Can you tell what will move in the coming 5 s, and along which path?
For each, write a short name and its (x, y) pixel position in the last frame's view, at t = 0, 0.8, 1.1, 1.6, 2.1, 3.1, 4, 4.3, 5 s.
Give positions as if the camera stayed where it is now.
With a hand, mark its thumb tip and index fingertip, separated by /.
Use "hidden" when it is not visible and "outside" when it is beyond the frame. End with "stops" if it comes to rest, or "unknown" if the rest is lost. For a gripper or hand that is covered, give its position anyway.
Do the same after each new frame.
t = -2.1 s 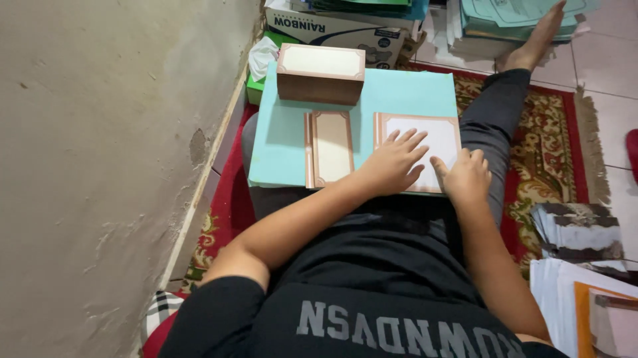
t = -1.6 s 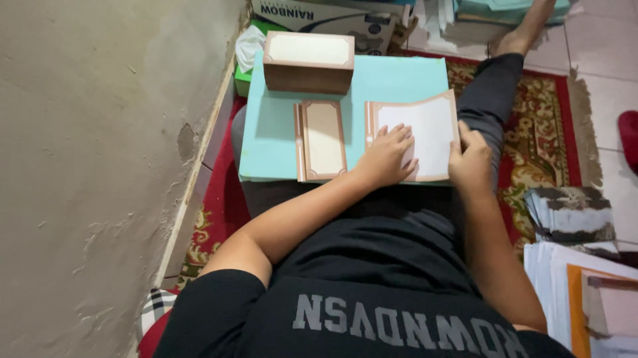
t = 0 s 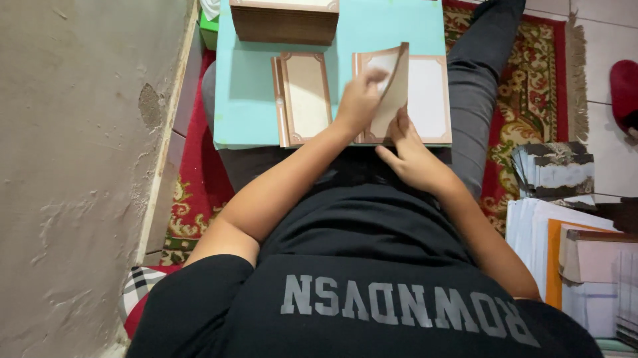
left hand: (377, 87)/(393, 76) (402, 91)/(406, 68) (400, 86)/(406, 56) (396, 86)/(399, 62) (398, 88)/(400, 61) (399, 89)/(405, 64) (399, 88)/(404, 62) (395, 85)/(394, 56) (396, 84)/(393, 57)
right hand: (375, 148)/(388, 118) (404, 112)/(400, 86) (407, 132)/(401, 103) (409, 121)/(405, 90) (405, 111)/(404, 85) (404, 122)/(406, 100) (396, 133)/(406, 105) (403, 150)/(408, 122) (412, 139)/(410, 109)

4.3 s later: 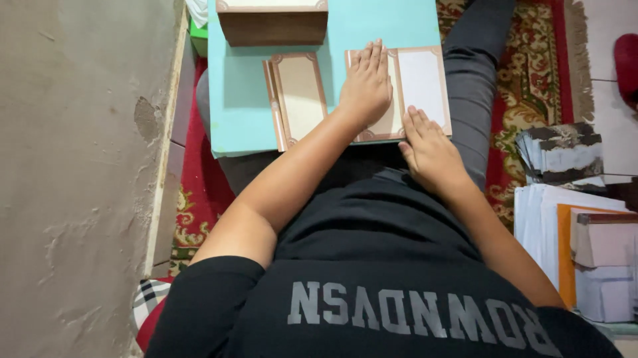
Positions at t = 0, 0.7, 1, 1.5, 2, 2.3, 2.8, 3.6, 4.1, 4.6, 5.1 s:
brown-bordered cream invitation card: (374, 94) (374, 97) (375, 97) (369, 112) (295, 97) stops
brown-bordered cream invitation card: (421, 86) (421, 86) (421, 86) (421, 86) (421, 86) (421, 86) (421, 86) (421, 86) (410, 100) (405, 106) (417, 106)
left hand: (389, 78)/(386, 49) (389, 77)/(385, 49) (391, 85)/(387, 57) (378, 169)/(401, 116) (327, 137)/(328, 106) (361, 118)/(365, 91) (405, 117)/(404, 83) (408, 145)/(406, 89) (409, 140)/(409, 91) (413, 126)/(409, 85) (409, 129)/(407, 89)
right hand: (401, 144)/(404, 115) (410, 132)/(405, 101) (402, 77)/(400, 49) (435, 57)/(433, 34) (420, 61)/(416, 41) (417, 84)/(425, 64) (421, 99)/(445, 89) (440, 103)/(447, 96) (440, 111)/(452, 106) (440, 120)/(453, 109) (459, 88)/(453, 83)

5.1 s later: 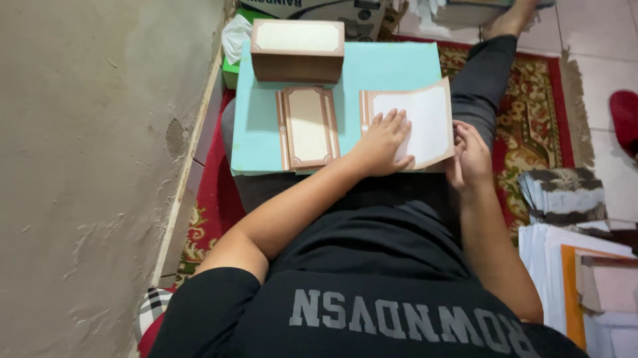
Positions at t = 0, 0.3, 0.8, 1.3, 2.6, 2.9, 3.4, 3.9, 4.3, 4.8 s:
brown-bordered cream invitation card: (409, 127) (409, 127) (406, 124) (402, 125) (386, 128) stops
left hand: (413, 161)/(412, 125) (412, 168)/(410, 124) (412, 168)/(412, 124) (410, 164)/(411, 123) (404, 132)/(411, 111) (405, 127)/(407, 104) (403, 128)/(407, 105) (401, 127)/(405, 104) stops
right hand: (459, 127)/(453, 122) (463, 129)/(445, 133) (465, 129)/(424, 133) (433, 141)/(408, 147) (413, 159)/(408, 129) (414, 152)/(408, 122) (414, 154)/(410, 132) (411, 168)/(411, 147) (406, 137)/(406, 117) (410, 143)/(408, 122)

